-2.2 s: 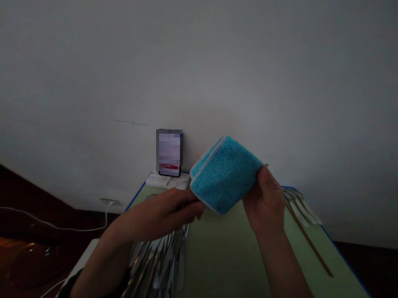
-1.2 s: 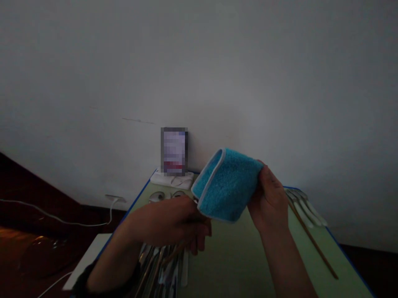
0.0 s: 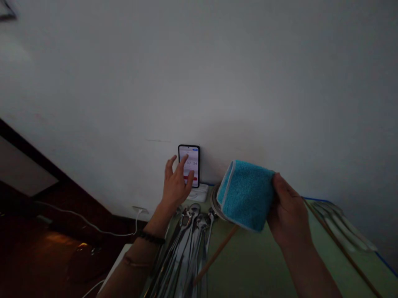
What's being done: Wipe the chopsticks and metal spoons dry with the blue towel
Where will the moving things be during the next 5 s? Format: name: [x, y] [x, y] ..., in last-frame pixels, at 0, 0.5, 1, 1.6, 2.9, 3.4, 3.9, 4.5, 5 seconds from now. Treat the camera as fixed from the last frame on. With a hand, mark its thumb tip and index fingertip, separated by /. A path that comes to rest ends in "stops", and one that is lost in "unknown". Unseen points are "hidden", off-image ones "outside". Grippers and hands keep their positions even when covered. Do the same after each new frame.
blue towel: [247, 195] [244, 196] [243, 196] [243, 196] [241, 198] [245, 195] [280, 183] [338, 225] [289, 201]
wooden chopstick: [231, 233] [230, 233] [231, 234] [230, 232] [228, 234] [231, 232] [256, 217] hidden hidden
left hand: [192, 172]/[187, 156] [195, 165]/[180, 146] [190, 171]/[176, 157] [191, 158]/[183, 156] [194, 179]/[186, 168] [190, 167]/[183, 154] [250, 232]/[254, 229] [250, 217]/[251, 230] [244, 219]/[253, 218]
right hand: [277, 175]/[266, 178] [274, 175]/[264, 178] [273, 176]/[263, 177] [271, 175]/[261, 177] [265, 176]/[257, 178] [276, 174]/[265, 176] [322, 173]/[300, 175] [323, 173]/[301, 179] [326, 174]/[325, 201]

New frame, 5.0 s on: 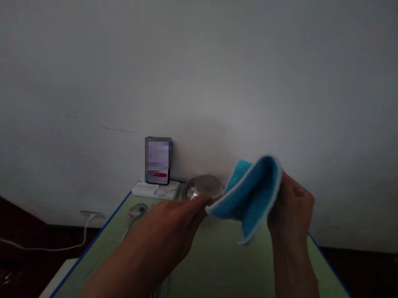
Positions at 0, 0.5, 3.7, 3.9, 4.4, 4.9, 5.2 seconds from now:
blue towel: [250, 195] [224, 188] hidden hidden hidden [259, 200] [254, 202]
wooden chopstick: hidden hidden [211, 191] [213, 192] [215, 187] [211, 201] [207, 211]
left hand: [208, 215]/[218, 214] [196, 212]/[199, 200] [195, 200]/[193, 201] [197, 202]/[198, 201] [193, 199]/[191, 199] [194, 216]/[200, 223] [194, 227]/[191, 229]
right hand: [278, 171]/[277, 194] [254, 170]/[247, 177] unknown

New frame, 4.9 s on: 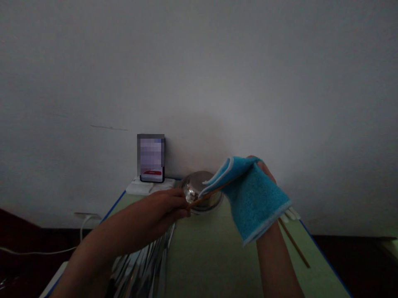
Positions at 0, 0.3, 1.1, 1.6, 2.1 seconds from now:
blue towel: [251, 194] [245, 196] [223, 186] [222, 187] hidden
wooden chopstick: [204, 197] [200, 207] [195, 202] [190, 192] [182, 189]
left hand: [187, 213]/[193, 220] [187, 224]/[185, 226] [188, 213]/[192, 220] [178, 202]/[182, 206] [168, 196]/[172, 198]
right hand: [255, 165]/[244, 163] [254, 165]/[244, 164] [249, 164]/[238, 169] [236, 166]/[236, 166] unknown

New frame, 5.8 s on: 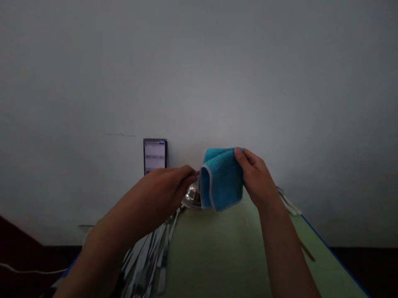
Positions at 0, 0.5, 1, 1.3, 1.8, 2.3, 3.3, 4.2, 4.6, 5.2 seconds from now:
blue towel: [221, 178] [228, 188] [225, 188] [230, 199] [223, 211] [226, 207] [229, 217] [226, 216] [224, 205] [221, 182]
wooden chopstick: [197, 173] [198, 174] [196, 174] [167, 182] [152, 175] [153, 177] [140, 180] [142, 182] [165, 179] [180, 180]
left hand: [196, 180]/[195, 183] [201, 184]/[198, 191] [200, 186]/[196, 192] [190, 182]/[187, 189] [176, 181]/[182, 178] [175, 180]/[181, 179] [175, 186]/[179, 184] [179, 186]/[180, 188] [184, 181]/[189, 181] [198, 179]/[197, 188]
right hand: [238, 150]/[233, 163] [237, 151]/[235, 166] [234, 153]/[233, 168] [230, 159]/[235, 175] [219, 182]/[219, 190] [222, 177]/[228, 189] [210, 180]/[216, 188] [212, 179]/[214, 189] [220, 165]/[222, 178] [237, 147]/[231, 161]

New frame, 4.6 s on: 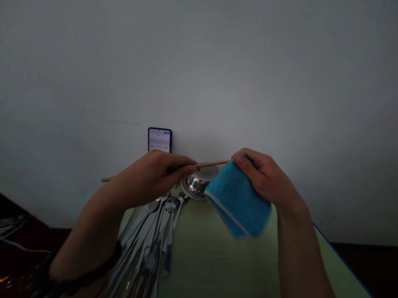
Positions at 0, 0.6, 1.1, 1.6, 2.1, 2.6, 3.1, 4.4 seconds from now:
blue towel: [239, 199] [234, 175] [232, 166] [231, 170] [239, 162] [234, 161] stops
wooden chopstick: [175, 169] [190, 171] [184, 164] [186, 168] [205, 167] stops
left hand: [195, 171]/[199, 172] [211, 170]/[207, 179] [201, 165]/[203, 164] [206, 166]/[204, 172] [208, 173]/[203, 184] stops
right hand: [235, 156]/[235, 170] [254, 138]/[244, 153] [250, 141]/[247, 138] [245, 143]/[236, 142] [261, 138]/[250, 139] [257, 138]/[244, 141] stops

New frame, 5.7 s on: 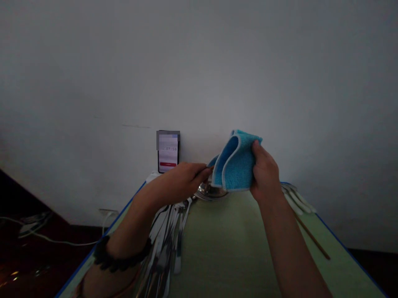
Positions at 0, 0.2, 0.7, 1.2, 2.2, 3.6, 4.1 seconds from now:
blue towel: [236, 161] [236, 161] [236, 161] [243, 157] [254, 169] [273, 168] [264, 163]
wooden chopstick: [208, 169] [208, 169] [208, 169] [209, 168] [216, 172] [234, 172] [220, 165]
left hand: [212, 172]/[209, 183] [212, 173]/[207, 184] [213, 173]/[210, 184] [212, 174]/[213, 175] [225, 181]/[223, 186] [236, 180]/[229, 185] [218, 171]/[202, 181]
right hand: [257, 140]/[244, 143] [256, 140]/[244, 143] [256, 140]/[245, 142] [265, 143]/[257, 144] [258, 150]/[256, 162] [272, 149]/[270, 155] [273, 147]/[260, 142]

